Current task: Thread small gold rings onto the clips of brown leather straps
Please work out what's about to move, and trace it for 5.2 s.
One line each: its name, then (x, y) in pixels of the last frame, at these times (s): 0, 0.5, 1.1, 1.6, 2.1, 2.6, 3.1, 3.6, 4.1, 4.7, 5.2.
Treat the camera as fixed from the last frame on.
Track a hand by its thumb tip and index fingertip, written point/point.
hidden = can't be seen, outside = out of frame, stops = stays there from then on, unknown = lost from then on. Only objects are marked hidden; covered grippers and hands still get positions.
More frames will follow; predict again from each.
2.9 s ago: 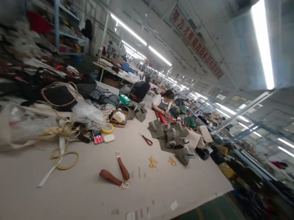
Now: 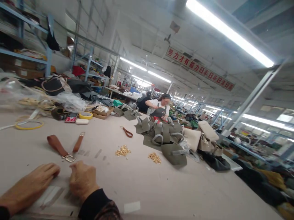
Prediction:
brown leather strap with gold clip: (127, 132) (127, 132) (127, 132) (126, 132) (107, 147) (106, 156) (109, 161) (107, 158) (108, 161) (122, 162) (117, 166)

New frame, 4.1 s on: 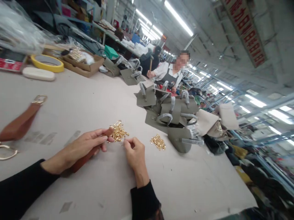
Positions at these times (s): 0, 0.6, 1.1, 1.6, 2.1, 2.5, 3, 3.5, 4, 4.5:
brown leather strap with gold clip: (87, 157) (113, 161) (104, 166) (105, 168) (108, 165) (107, 162) (104, 167) (100, 170) (96, 172) (99, 171)
left hand: (111, 138)/(112, 136) (133, 147)/(134, 144) (126, 147)/(131, 146) (127, 148)/(132, 141) (125, 145)/(128, 136) (124, 144)/(126, 141) (127, 150)/(125, 148) (125, 148)/(126, 147) (123, 144)/(124, 144) (123, 143)/(125, 142)
right hand: (126, 142)/(123, 144) (134, 143)/(133, 140) (126, 145)/(127, 143) (127, 145)/(130, 146) (138, 141)/(142, 140) (154, 144)/(154, 142) (153, 143)/(152, 140) (151, 141)/(150, 140) (146, 138)/(146, 139) (126, 143)/(127, 145)

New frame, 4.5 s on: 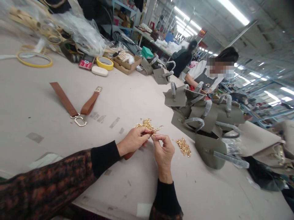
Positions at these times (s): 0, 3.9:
left hand: (152, 136)/(153, 136) (99, 100)/(94, 93)

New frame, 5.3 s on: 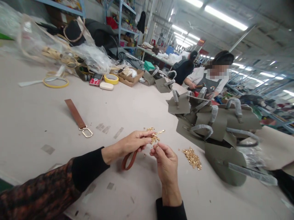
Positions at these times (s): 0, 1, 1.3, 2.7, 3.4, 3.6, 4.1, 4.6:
brown leather strap with gold clip: (131, 156) (144, 144) (145, 145) (133, 151) (141, 135) (143, 136) (141, 140) (141, 140)
left hand: (152, 140)/(156, 135) (150, 148)/(152, 151) (149, 146)/(155, 146) (150, 141)/(150, 140) (147, 136)/(146, 137) (148, 136)/(149, 137) (149, 142)/(149, 140) (148, 143)/(149, 141)
right hand: (157, 147)/(157, 144) (150, 147)/(150, 146) (152, 147)/(155, 149) (183, 151)/(178, 144) (170, 141)/(169, 142) (158, 143)/(158, 143) (152, 144)/(149, 145) (153, 144)/(149, 145)

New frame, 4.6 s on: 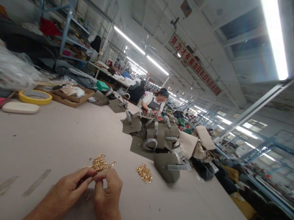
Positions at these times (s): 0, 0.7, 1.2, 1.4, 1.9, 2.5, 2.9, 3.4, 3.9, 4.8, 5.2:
brown leather strap with gold clip: (83, 179) (87, 177) (81, 180) (82, 180) (92, 174) (115, 194) outside hidden hidden hidden hidden
brown leather strap with gold clip: outside outside outside outside outside outside outside outside outside outside (85, 206)
left hand: (94, 179)/(96, 175) (99, 177)/(100, 177) (94, 181)/(96, 177) (93, 181)/(96, 174) (95, 178)/(101, 172) (92, 170)/(94, 159) (90, 173)/(93, 158) (56, 172)/(63, 161) outside (20, 181)/(38, 166) (112, 174)/(116, 165)
right hand: (99, 178)/(93, 182) (94, 179)/(102, 174) (87, 182)/(82, 176) (88, 184)/(83, 177) (92, 178)/(91, 174) (132, 178)/(128, 176) outside unknown

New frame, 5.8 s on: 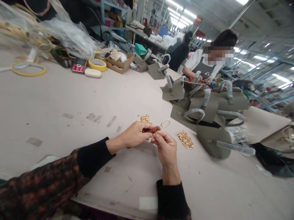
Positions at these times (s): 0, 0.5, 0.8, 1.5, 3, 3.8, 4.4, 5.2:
brown leather strap with gold clip: (147, 131) (147, 131) (146, 132) (134, 142) (130, 144) (131, 145) (132, 141) (142, 130)
left hand: (155, 136)/(160, 134) (153, 135)/(158, 137) (152, 137)/(157, 135) (151, 132)/(152, 127) (149, 129)/(150, 132) (147, 130)/(151, 133) (152, 130)/(151, 132) (151, 132)/(148, 129)
right hand: (156, 135)/(157, 133) (153, 134)/(153, 133) (153, 135)/(156, 137) (173, 134)/(175, 131) (154, 132)/(156, 131) (151, 132)/(151, 132) (151, 132)/(157, 129) (149, 133)/(146, 128)

